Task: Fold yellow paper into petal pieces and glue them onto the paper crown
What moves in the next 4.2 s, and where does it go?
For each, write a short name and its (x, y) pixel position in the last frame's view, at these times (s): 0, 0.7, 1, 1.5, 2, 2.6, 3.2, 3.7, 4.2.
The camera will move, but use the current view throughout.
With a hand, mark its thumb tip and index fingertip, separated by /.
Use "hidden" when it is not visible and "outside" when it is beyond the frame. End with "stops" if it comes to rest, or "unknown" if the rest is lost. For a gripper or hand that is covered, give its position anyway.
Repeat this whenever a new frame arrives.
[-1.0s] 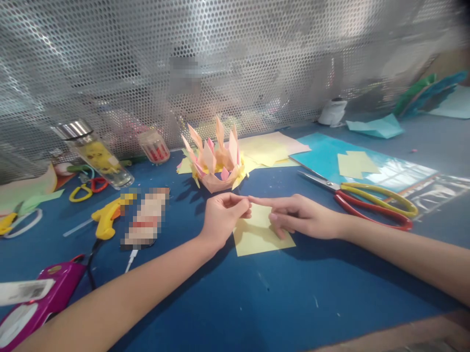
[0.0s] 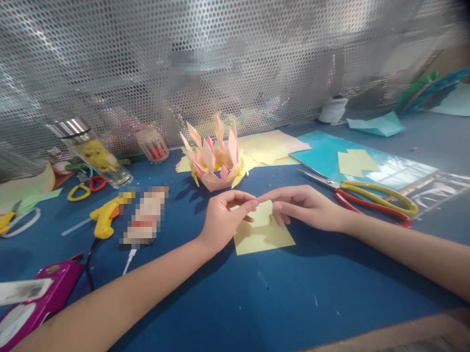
yellow paper square: (261, 228) (261, 228) (261, 228) (261, 228) (261, 228) (266, 228) (283, 230) (262, 246) (265, 252)
left hand: (260, 201)/(258, 203) (261, 206)/(256, 212) (266, 209)/(259, 210) (260, 201)/(253, 207) (238, 191)/(236, 187) (268, 238)/(259, 207) (276, 247)/(275, 250) outside/(265, 319) outside/(315, 297)
right hand: (273, 206)/(255, 202) (271, 204)/(256, 204) (275, 195)/(257, 185) (276, 192)/(257, 183) (264, 224)/(253, 184) (268, 222)/(252, 202) (277, 235)/(256, 220) (281, 251)/(270, 252) (279, 251)/(293, 258)

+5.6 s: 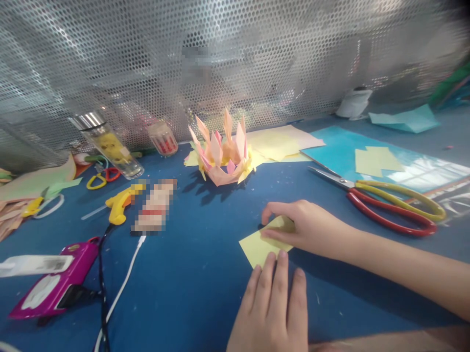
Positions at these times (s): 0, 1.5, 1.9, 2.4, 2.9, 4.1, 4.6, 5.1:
yellow paper square: (266, 242) (265, 243) (267, 242) (269, 240) (270, 243) (259, 221) (259, 230) (261, 233)
left hand: (320, 322)/(297, 270) (289, 297)/(301, 273) (294, 291)/(303, 274) (295, 297)/(302, 273) (280, 308)/(290, 276) (274, 320)/(265, 268) (260, 314)/(256, 261) (275, 333)/(274, 272)
right hand: (266, 231)/(269, 228) (268, 225)/(270, 229) (272, 242)/(263, 228) (287, 246)/(260, 218) (295, 241)/(263, 218) (281, 243)/(267, 252) (274, 248)/(264, 246) (273, 223)/(255, 218)

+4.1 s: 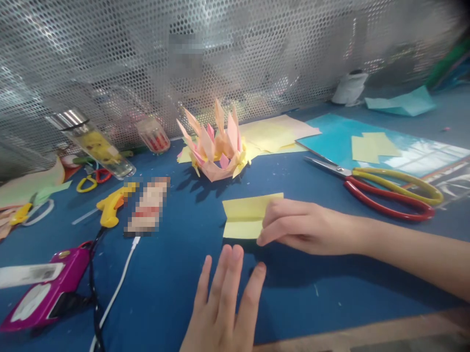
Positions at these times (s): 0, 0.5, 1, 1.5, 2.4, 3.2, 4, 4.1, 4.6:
yellow paper square: (253, 217) (254, 226) (256, 229) (256, 228) (261, 229) (256, 227) (255, 227) (254, 227) (249, 234)
left hand: (272, 317)/(262, 264) (259, 310)/(253, 258) (274, 329)/(271, 268) (278, 317)/(253, 258) (263, 320)/(258, 263) (265, 311)/(245, 260) (263, 312)/(248, 260) (262, 310)/(245, 259) (254, 301)/(247, 268)
right hand: (276, 238)/(262, 248) (271, 243)/(260, 242) (268, 218)/(249, 213) (268, 215)/(251, 201) (270, 218)/(264, 204) (273, 221)/(258, 206) (272, 215)/(272, 217) (272, 211)/(274, 216) (281, 200)/(267, 165)

